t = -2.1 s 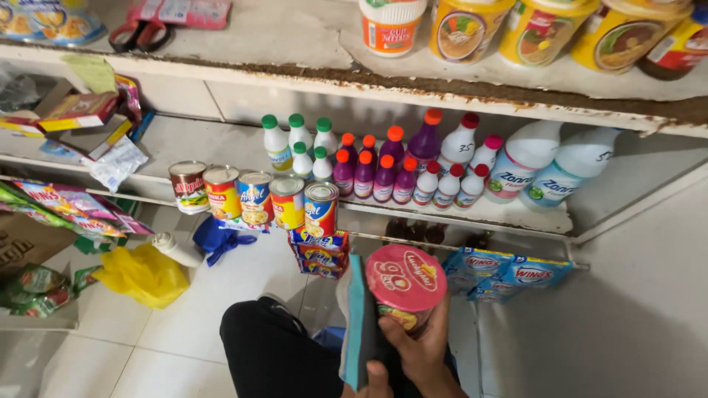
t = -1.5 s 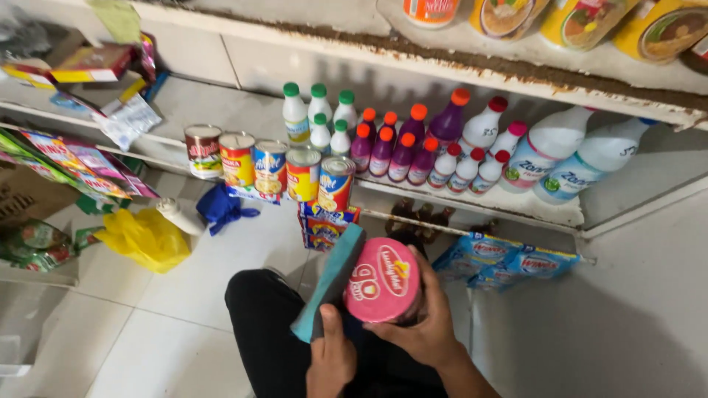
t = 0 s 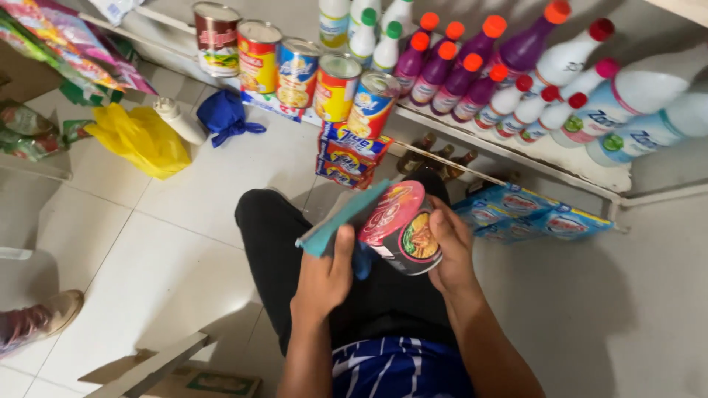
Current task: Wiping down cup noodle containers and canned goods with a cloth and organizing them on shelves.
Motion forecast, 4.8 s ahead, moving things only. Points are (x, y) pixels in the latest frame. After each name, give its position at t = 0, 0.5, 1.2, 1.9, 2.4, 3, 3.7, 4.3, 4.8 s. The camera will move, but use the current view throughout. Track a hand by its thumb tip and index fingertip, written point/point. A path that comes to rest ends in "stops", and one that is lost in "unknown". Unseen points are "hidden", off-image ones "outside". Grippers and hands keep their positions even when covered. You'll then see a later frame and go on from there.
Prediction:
pink-lidded cup noodle container: (404, 228) (339, 236) (253, 224) (190, 228) (192, 273) (183, 280) (204, 258) (193, 249) (243, 222)
teal and gray cloth: (342, 220) (249, 220) (160, 212) (8, 319) (73, 376) outside outside outside (56, 364)
left hand: (346, 235)/(361, 248) (270, 229)/(279, 198) (157, 224)/(183, 222) (40, 329)/(26, 251) outside/(79, 323) outside/(48, 344) outside/(45, 338) outside/(47, 330) (103, 358)/(61, 275)
right hand: (436, 215)/(420, 198) (373, 238)/(339, 212) (252, 256)/(248, 201) (191, 286)/(182, 196) (216, 322)/(184, 235) (212, 322)/(180, 240) (232, 292)/(199, 226) (223, 299)/(182, 220) (265, 270)/(236, 185)

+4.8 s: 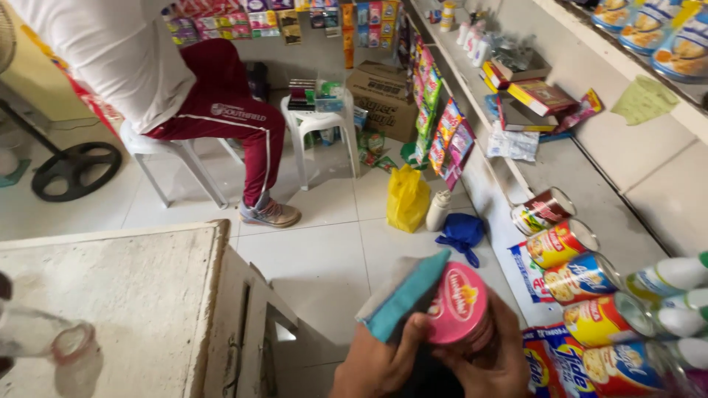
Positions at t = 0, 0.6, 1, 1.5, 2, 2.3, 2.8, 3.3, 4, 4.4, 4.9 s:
pink-lidded cup noodle container: (460, 311) outside outside outside outside outside outside outside outside outside outside
teal and gray cloth: (404, 293) (583, 365) (539, 377) outside outside outside outside outside outside outside outside
left hand: (433, 318)/(443, 263) outside/(637, 361) outside/(589, 388) outside outside outside outside outside outside outside outside
right hand: (436, 351)/(483, 289) outside/(593, 382) outside outside outside outside outside outside outside outside outside

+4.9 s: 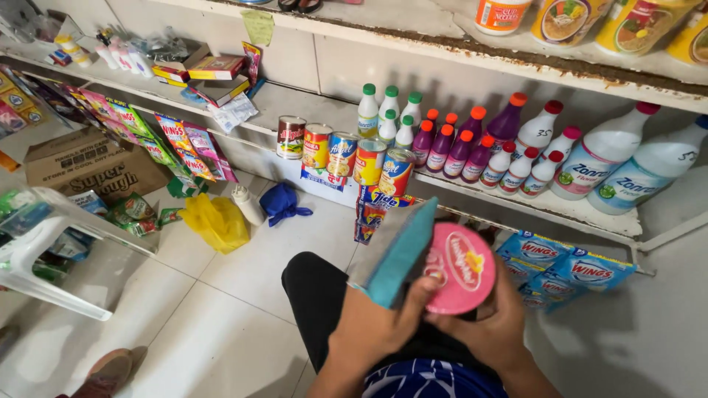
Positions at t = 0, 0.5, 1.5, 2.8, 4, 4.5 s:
pink-lidded cup noodle container: (458, 270) (460, 272) (451, 273) (467, 258) (452, 268) (450, 272)
teal and gray cloth: (395, 252) (421, 254) (415, 257) (416, 259) (407, 262) (408, 269)
left hand: (444, 277)/(435, 216) (469, 298)/(455, 229) (461, 296)/(447, 226) (459, 310)/(452, 231) (450, 306)/(442, 231) (441, 322)/(440, 244)
right hand: (433, 313)/(468, 244) (429, 319)/(458, 250) (427, 312)/(454, 246) (442, 303)/(485, 240) (429, 312)/(460, 246) (424, 313)/(451, 245)

